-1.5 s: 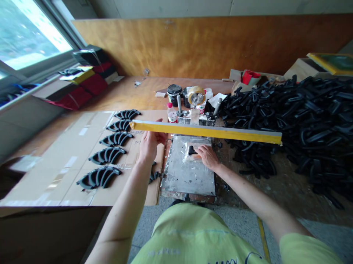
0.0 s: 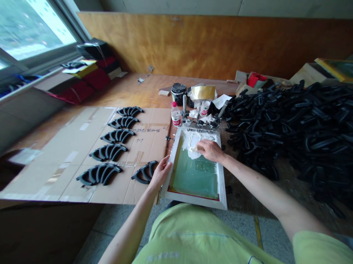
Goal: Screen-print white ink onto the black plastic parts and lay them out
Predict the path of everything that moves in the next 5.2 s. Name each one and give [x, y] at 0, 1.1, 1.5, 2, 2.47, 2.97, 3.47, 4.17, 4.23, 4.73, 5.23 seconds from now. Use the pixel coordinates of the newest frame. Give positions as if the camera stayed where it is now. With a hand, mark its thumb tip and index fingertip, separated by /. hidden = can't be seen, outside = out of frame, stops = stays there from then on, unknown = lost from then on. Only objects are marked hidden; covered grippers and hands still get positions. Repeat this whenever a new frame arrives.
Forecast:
yellow-edged screen printing frame: [196, 167] [212, 136] [212, 136] [212, 136] [199, 166] [195, 167] [196, 167] [213, 133] [212, 136] [218, 123] [218, 123]
small ink-covered squeegee: [195, 149] hidden hidden hidden hidden [194, 147] [195, 157] hidden hidden hidden hidden
curved black plastic part: hidden [150, 180] [132, 183] stops
curved black plastic part: hidden hidden [250, 160] [197, 153] hidden hidden hidden [199, 153] [199, 152] [157, 179] [127, 192]
left hand: [172, 163]/[170, 157] [150, 178]/[156, 179] [139, 182]/[139, 190] [161, 130]/[166, 134] [164, 150]/[171, 151] [172, 163]/[171, 157] [172, 163]/[171, 158] [163, 122]/[170, 121] [162, 124]/[168, 123] [157, 178]/[163, 181] [131, 187]/[139, 194]
right hand: [197, 150]/[193, 147] [227, 163]/[223, 162] [252, 165]/[246, 156] [205, 155]/[201, 153] unknown

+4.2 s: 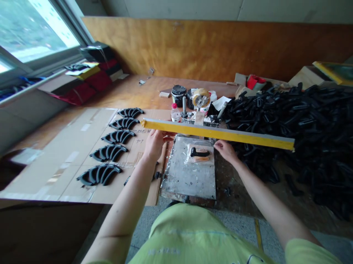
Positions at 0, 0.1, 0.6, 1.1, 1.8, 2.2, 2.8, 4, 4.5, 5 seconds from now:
yellow-edged screen printing frame: [212, 134] [211, 137] [218, 124] stops
curved black plastic part: [199, 153] [199, 153] [157, 179] [127, 192] hidden hidden hidden hidden hidden hidden
fan-shaped bunch of black plastic parts: hidden hidden hidden [142, 176] [141, 176] [140, 175] [137, 176] [153, 114] stops
curved black plastic part: hidden hidden hidden [231, 152] [200, 152] stops
left hand: [163, 122]/[170, 121] [162, 125]/[168, 123] [157, 178]/[162, 181] [131, 187]/[139, 194] [143, 186]/[140, 182] [147, 178]/[143, 178] [142, 182]/[137, 173] [153, 117]/[154, 116] [153, 125]/[152, 119] [153, 138]/[152, 134]
right hand: [214, 146]/[214, 144] [209, 152]/[208, 148] [207, 163]/[202, 164] [232, 154]/[230, 153] [182, 163]/[178, 163] [144, 174]/[150, 174] [143, 176]/[146, 174] [156, 117]/[160, 114] [149, 125]/[149, 121] [196, 157]/[194, 153]

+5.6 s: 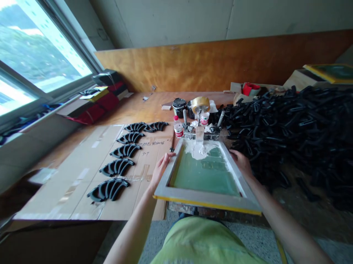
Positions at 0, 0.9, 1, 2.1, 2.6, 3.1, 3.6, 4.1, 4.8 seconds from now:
yellow-edged screen printing frame: [203, 172] [200, 177] [200, 177] [207, 145] [207, 145] [207, 145] [209, 147] [199, 176] [198, 176]
curved black plastic part: hidden hidden hidden [199, 159] [180, 168] [158, 179] stops
curved black plastic part: hidden hidden hidden hidden [249, 160] [218, 159] [201, 161] hidden hidden
left hand: [168, 155]/[175, 155] [177, 169]/[177, 165] [177, 169]/[177, 165] [186, 159]/[191, 162] unknown
right hand: [229, 154]/[227, 150] [205, 165]/[201, 166] [205, 164]/[202, 166] [201, 168]/[202, 167] [248, 163]/[245, 161] [224, 161]/[221, 158] [209, 165]/[203, 162] [206, 142]/[205, 133] [204, 160]/[199, 161]

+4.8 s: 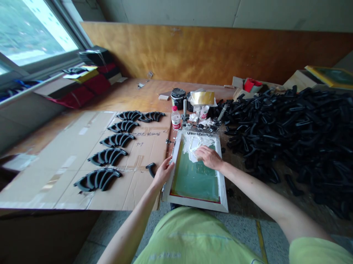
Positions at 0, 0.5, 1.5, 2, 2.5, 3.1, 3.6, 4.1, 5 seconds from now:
yellow-edged screen printing frame: [196, 170] [204, 162] [213, 137] [213, 137] [203, 169] [196, 168] [198, 169] [217, 136] [214, 136]
small ink-covered squeegee: [194, 153] hidden hidden hidden hidden [197, 158] [195, 146] hidden hidden
curved black plastic part: hidden hidden [248, 155] [201, 155] hidden hidden hidden [200, 155] hidden
left hand: [174, 163]/[173, 158] [165, 144]/[173, 145] unknown
right hand: [202, 154]/[197, 155] [218, 129]/[217, 124] [248, 159]/[250, 158] [208, 159]/[204, 156] [226, 147]/[221, 142] [203, 158]/[200, 160] [197, 149]/[194, 144] [212, 152]/[211, 150] [253, 164]/[256, 165]

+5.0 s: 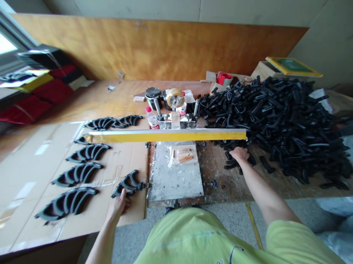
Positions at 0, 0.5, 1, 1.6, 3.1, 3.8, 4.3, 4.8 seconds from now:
yellow-edged screen printing frame: [168, 136] [168, 136] [171, 166] [175, 168] [179, 136] stops
curved black plastic part: [232, 154] [178, 154] hidden hidden [161, 165] hidden hidden hidden
white wiping cloth: hidden hidden hidden hidden hidden hidden [192, 115] [203, 120]
right hand: [232, 152]/[235, 152] [185, 157]/[178, 156] [204, 141]/[199, 138] [181, 154]/[177, 156] [170, 175]/[170, 172] [202, 124]/[199, 125] [189, 116]/[189, 118] [208, 118]/[207, 117]

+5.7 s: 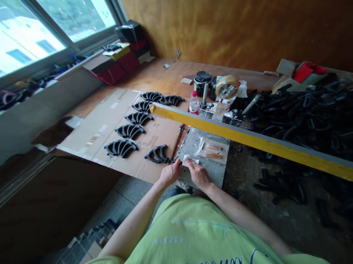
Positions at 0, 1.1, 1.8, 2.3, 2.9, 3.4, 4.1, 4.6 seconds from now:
yellow-edged screen printing frame: [237, 137] [237, 137] [237, 137] [237, 137] [237, 137] [237, 137] [204, 164] [202, 161]
curved black plastic part: [180, 161] [185, 164] [210, 168] [232, 172] [229, 150] [207, 147] hidden hidden
white wiping cloth: [188, 160] [225, 162] hidden hidden hidden hidden hidden hidden
right hand: [192, 170]/[184, 162] [231, 158]/[228, 155] [248, 135]/[253, 130] [250, 159]/[252, 153] [229, 154]/[226, 146] [210, 152]/[204, 148] [228, 132]/[232, 120] [218, 137]/[217, 136]

